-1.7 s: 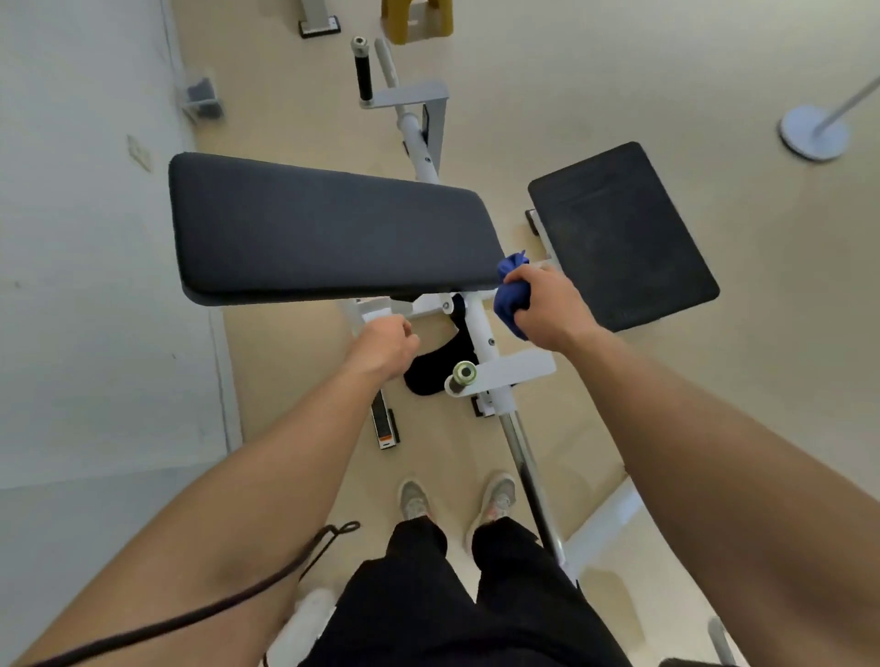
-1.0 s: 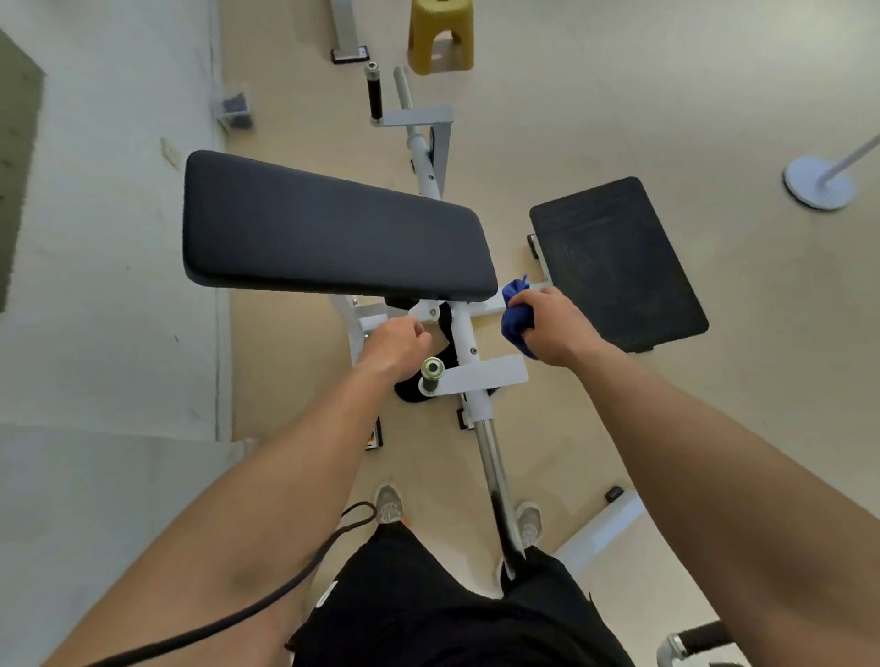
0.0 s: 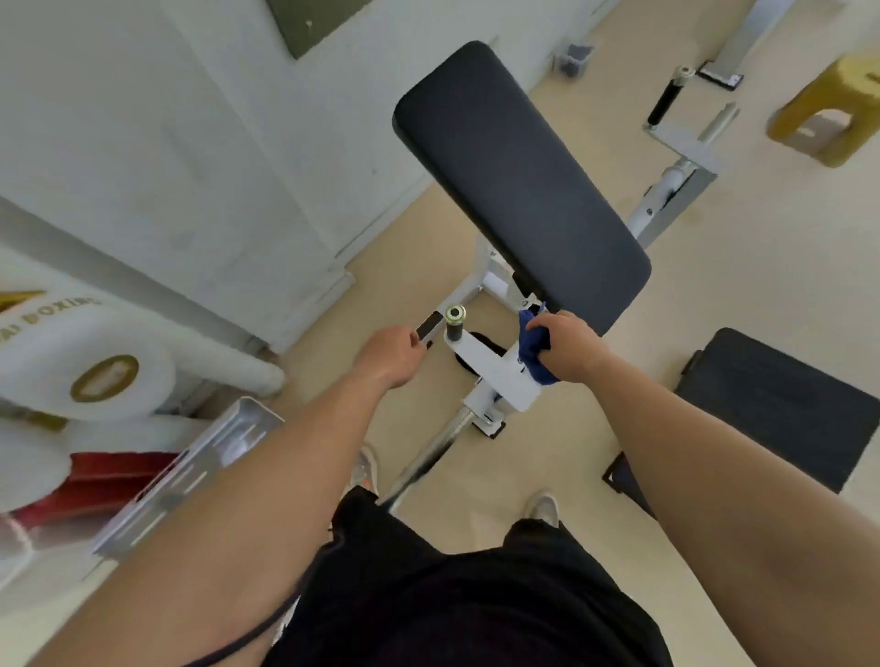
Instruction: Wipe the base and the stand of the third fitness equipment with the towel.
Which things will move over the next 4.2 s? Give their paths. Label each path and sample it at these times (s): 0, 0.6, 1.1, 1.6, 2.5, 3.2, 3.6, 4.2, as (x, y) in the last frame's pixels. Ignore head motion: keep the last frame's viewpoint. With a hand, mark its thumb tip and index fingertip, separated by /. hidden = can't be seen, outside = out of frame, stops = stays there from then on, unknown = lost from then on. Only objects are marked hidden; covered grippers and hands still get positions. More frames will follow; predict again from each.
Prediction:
blue towel: (533, 347) (537, 378) (521, 363) (569, 367) (553, 371) (479, 357) (496, 372) (490, 368)
left hand: (418, 343)/(416, 352) (433, 412)/(433, 416) (461, 405)/(458, 407) (553, 413)/(527, 415) (532, 389)/(520, 388) (483, 367)/(478, 366) (505, 383)/(492, 380) (498, 377)/(480, 376)
right hand: (543, 347)/(528, 327) (547, 373)/(530, 365) (536, 351)/(508, 362) (579, 350)/(551, 367) (563, 348)/(546, 356) (491, 357)/(481, 352) (511, 374)/(495, 354) (505, 370)/(490, 347)

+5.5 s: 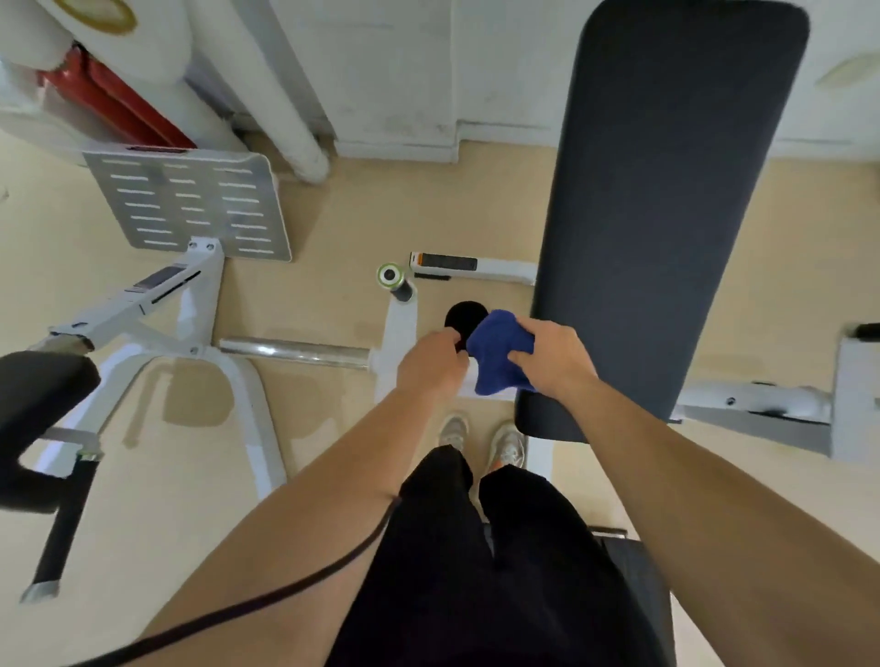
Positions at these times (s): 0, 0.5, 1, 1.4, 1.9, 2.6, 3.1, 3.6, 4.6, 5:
blue towel: (498, 351) (552, 335) (528, 365) (471, 345) (474, 386) (452, 379) (457, 378) (450, 374) (458, 375) (464, 386)
left hand: (459, 348)/(457, 339) (518, 335)/(517, 336) (507, 368)/(485, 341) (467, 350)/(439, 330) (463, 389)/(457, 371) (462, 384)/(446, 367) (466, 386)/(451, 369) (455, 379)/(454, 360) (462, 382)/(468, 362) (467, 379)/(477, 363)
right hand: (514, 350)/(518, 318) (567, 335)/(577, 298) (542, 367)/(529, 331) (478, 338)/(457, 331) (470, 385)/(460, 369) (462, 368)/(462, 363) (466, 368)/(462, 358) (475, 378)/(474, 356) (479, 393)/(485, 374) (483, 408)/(487, 384)

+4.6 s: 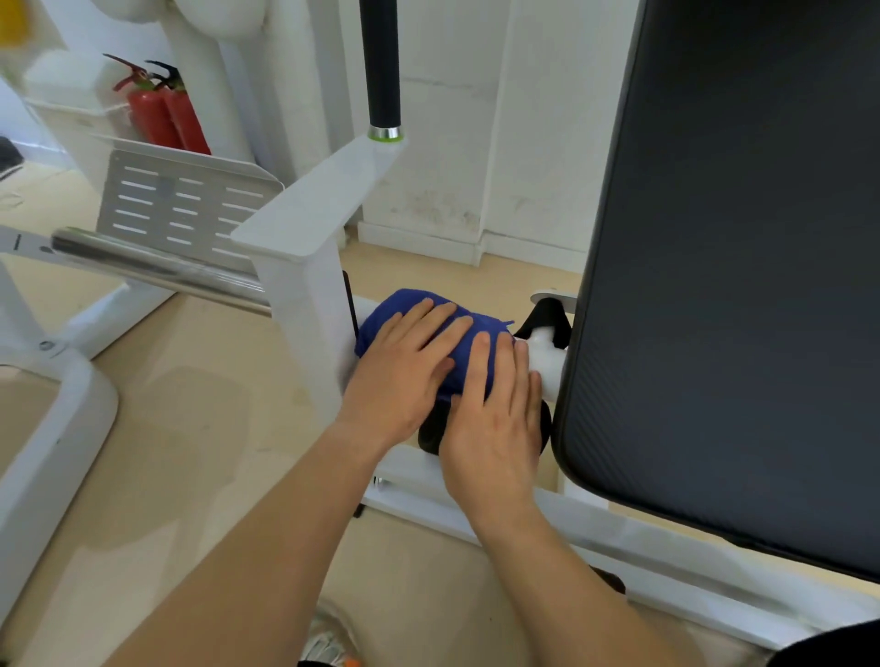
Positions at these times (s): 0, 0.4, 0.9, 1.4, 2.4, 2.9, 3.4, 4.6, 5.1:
blue towel: (437, 337) (445, 346) (507, 355) (500, 358) (501, 343) (480, 343) (361, 386) (358, 465) (323, 459)
left hand: (443, 355)/(462, 317) (455, 343)/(481, 307) (535, 328)/(511, 332) (523, 381)/(510, 331) (522, 354)/(503, 324) (478, 347)/(468, 314) (356, 403)/(322, 382) (343, 427)/(316, 429) (273, 412)/(271, 413)
right hand: (472, 402)/(493, 338) (479, 407)/(497, 333) (632, 316)/(643, 267) (628, 319)/(643, 267) (629, 326)/(645, 271) (631, 330)/(645, 274) (388, 390)/(384, 360) (378, 413)/(380, 430) (391, 429)/(413, 422)

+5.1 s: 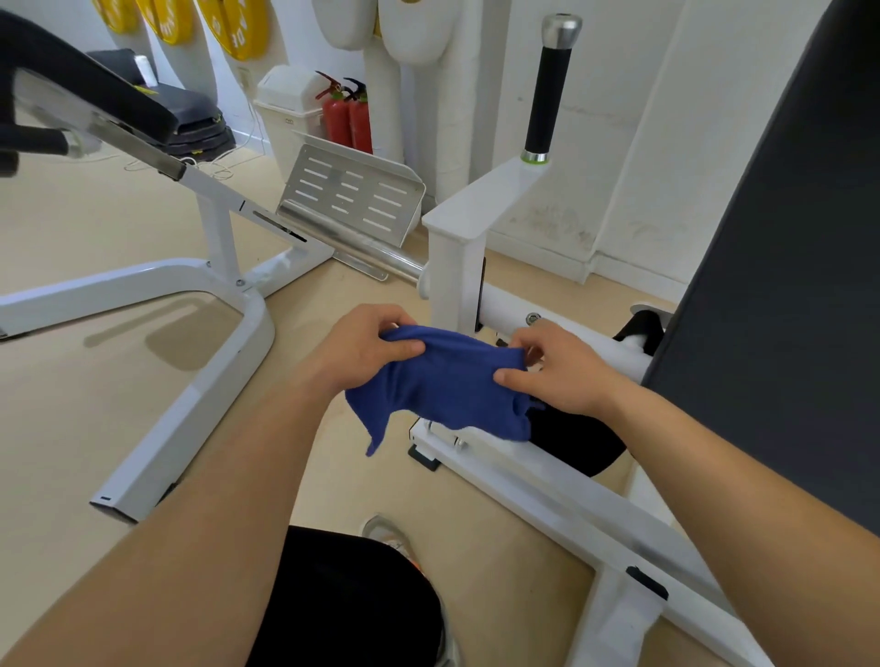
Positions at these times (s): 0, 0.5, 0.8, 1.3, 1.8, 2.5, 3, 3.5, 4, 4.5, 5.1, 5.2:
blue towel: (447, 382) (454, 288) (452, 290) (453, 263) (455, 284) (451, 317) (449, 336) (449, 345) (446, 403) (449, 392) (446, 414) (443, 407)
left hand: (421, 342)/(421, 341) (417, 251)/(410, 242) (416, 251)/(428, 263) (431, 242)/(446, 233) (433, 269)/(449, 267) (433, 303)/(446, 310) (431, 322)/(437, 335) (433, 333)/(443, 336) (433, 389)/(445, 391) (435, 382)/(447, 379) (434, 401)/(434, 409) (433, 388)/(436, 397)
right hand: (497, 375)/(515, 374) (495, 258)/(500, 237) (491, 261)/(475, 259) (458, 248)/(488, 217) (452, 276)/(483, 247) (452, 311)/(485, 281) (453, 335)/(476, 320) (454, 345)/(478, 326) (451, 397)/(471, 375) (452, 388)/(474, 368) (450, 409)/(471, 390) (452, 397)/(464, 383)

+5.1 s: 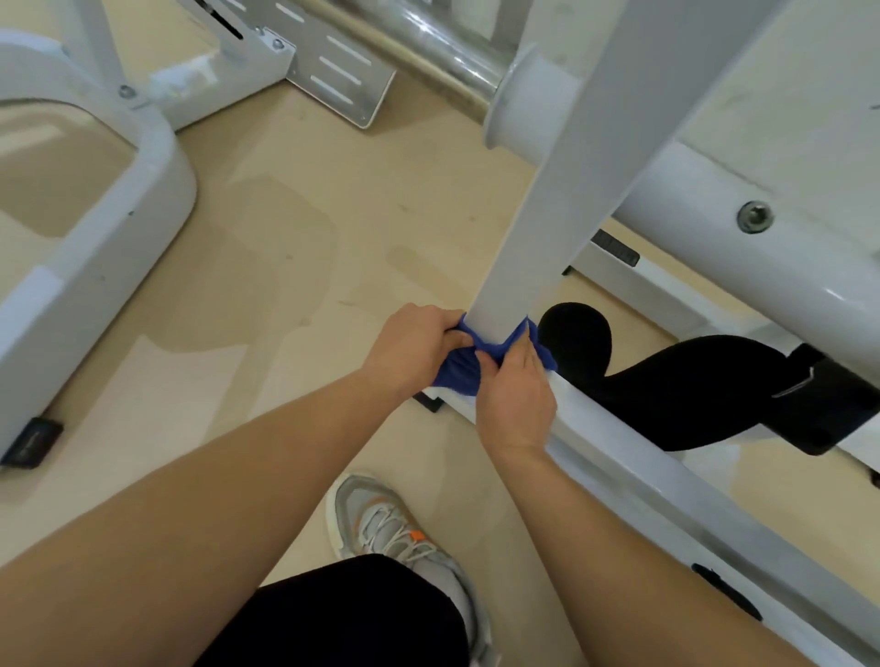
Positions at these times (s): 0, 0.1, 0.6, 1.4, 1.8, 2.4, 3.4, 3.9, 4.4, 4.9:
blue towel: (481, 355) (485, 347) (548, 483) (564, 401) (588, 420) (615, 436) (701, 514) (699, 499) (794, 573) outside
left hand: (466, 334)/(465, 346) (474, 316)/(477, 331) (516, 417)/(510, 421) (569, 412)/(563, 373) (595, 447)/(603, 408) (613, 466)/(626, 421) (706, 554)/(730, 499) (676, 517)/(700, 476) (801, 617)/(811, 561) outside
right hand: (487, 347)/(520, 319) (502, 334)/(519, 310) (573, 447)/(582, 455) (594, 462)/(616, 420) (623, 472)/(655, 431) (633, 501)/(681, 458) (718, 596)/(775, 537) (704, 549)/(747, 506) (831, 650)/(861, 601) outside

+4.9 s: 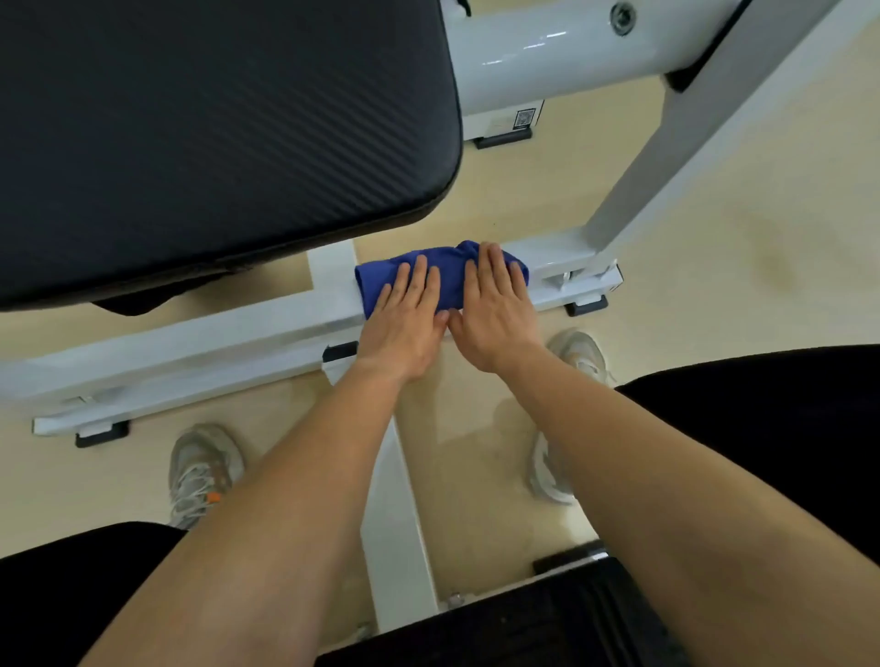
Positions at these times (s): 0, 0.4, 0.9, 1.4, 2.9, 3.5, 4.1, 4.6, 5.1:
blue towel: (441, 278) (446, 278) (476, 269) (517, 257) (506, 269) (633, 227) (599, 31) (574, 36) (578, 33)
left hand: (444, 307)/(430, 264) (442, 317)/(429, 271) (462, 300)/(458, 258) (501, 283)/(503, 240) (476, 275)/(475, 245) (588, 163)/(578, 158) (518, 6)/outside outside/(552, 21) (573, 59)/outside
right hand: (452, 303)/(476, 255) (469, 312)/(475, 258) (507, 302)/(506, 248) (550, 279)/(557, 233) (553, 263)/(540, 234) (680, 149)/(684, 145) (653, 70)/outside (605, 8)/(605, 38) (621, 38)/(623, 1)

